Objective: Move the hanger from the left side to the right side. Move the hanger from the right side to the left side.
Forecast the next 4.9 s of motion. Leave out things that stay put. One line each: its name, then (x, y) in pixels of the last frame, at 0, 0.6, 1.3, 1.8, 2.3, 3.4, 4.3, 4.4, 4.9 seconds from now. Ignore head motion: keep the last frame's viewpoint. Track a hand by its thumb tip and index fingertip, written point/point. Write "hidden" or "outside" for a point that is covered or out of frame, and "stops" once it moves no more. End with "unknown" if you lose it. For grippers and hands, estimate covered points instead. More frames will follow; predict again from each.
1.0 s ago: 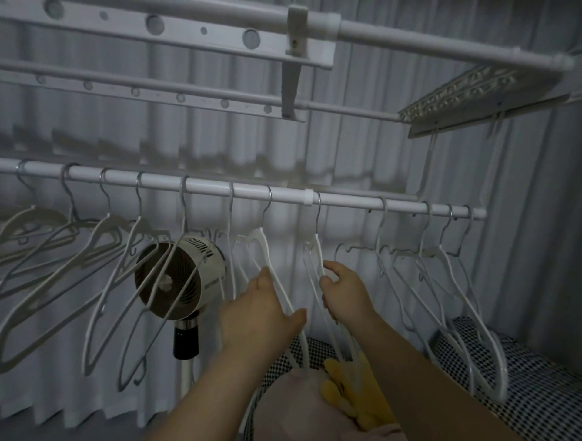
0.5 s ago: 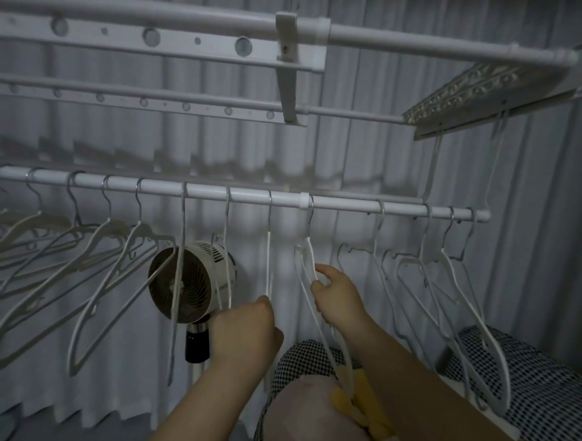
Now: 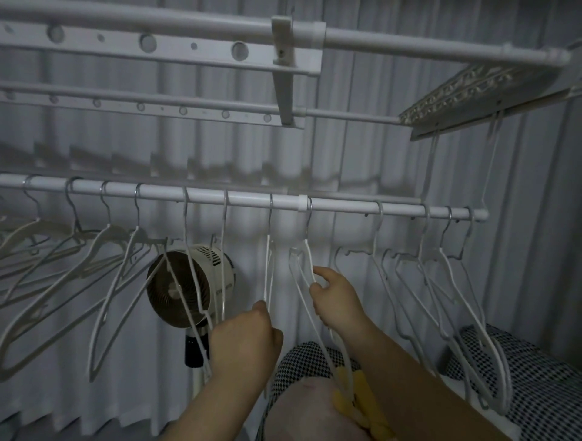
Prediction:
white plastic hanger: (267, 286) (268, 283) (247, 287) (241, 285) stops
white plastic hanger: (315, 298) (314, 297) (300, 296) (317, 302) stops
gray wire hanger: (386, 289) (386, 289) (386, 289) (386, 289) (386, 289) (340, 296) (352, 290) (355, 290) (363, 294)
gray wire hanger: (430, 305) (430, 305) (430, 305) (430, 305) (453, 307) (394, 311) (415, 311) (418, 310) (429, 313)
left hand: (268, 313)/(264, 307) (268, 315)/(264, 310) (258, 308)/(243, 277) (299, 290)/(308, 283) (465, 334)/(401, 294) (336, 322)/(321, 304) (347, 324)/(329, 303) (350, 324)/(332, 303) (353, 328)/(336, 307)
right hand: (310, 280)/(309, 262) (310, 279)/(310, 260) (303, 265)/(314, 259) (422, 272)/(422, 257) (440, 297)/(445, 270) (375, 273)/(365, 254) (393, 275)/(384, 255) (395, 275)/(387, 255) (399, 275)/(390, 256)

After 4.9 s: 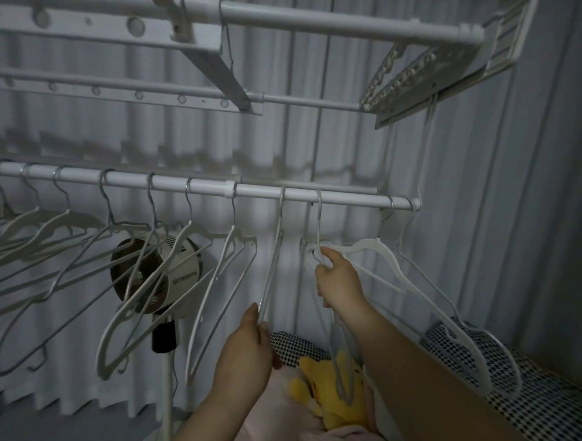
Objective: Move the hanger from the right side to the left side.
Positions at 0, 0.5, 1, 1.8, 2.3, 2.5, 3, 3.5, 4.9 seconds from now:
gray wire hanger: (269, 280) (251, 278) (261, 279) (374, 310) stops
gray wire hanger: (325, 300) (311, 300) (317, 299) (313, 306) stops
white plastic hanger: (405, 286) (405, 286) (405, 286) (408, 301) (379, 289) (365, 286) (348, 284) (353, 284) (354, 286)
gray wire hanger: (438, 293) (438, 293) (438, 293) (438, 293) (434, 317) (420, 314) (392, 310) (413, 312) (411, 312)
left hand: (257, 314)/(250, 293) (241, 313)/(232, 293) (264, 312)/(244, 294) (439, 316)/(391, 277) (367, 312)/(365, 311) (354, 311)/(358, 317) (336, 309)/(348, 309) (343, 308)/(338, 294) (356, 312)/(334, 291)
right hand: (320, 263)/(318, 243) (309, 262)/(307, 241) (302, 254)/(312, 242) (426, 265)/(420, 265) (402, 272)/(397, 254) (394, 271)/(386, 253) (376, 269)/(371, 252) (394, 270)/(390, 253) (385, 270)/(390, 254)

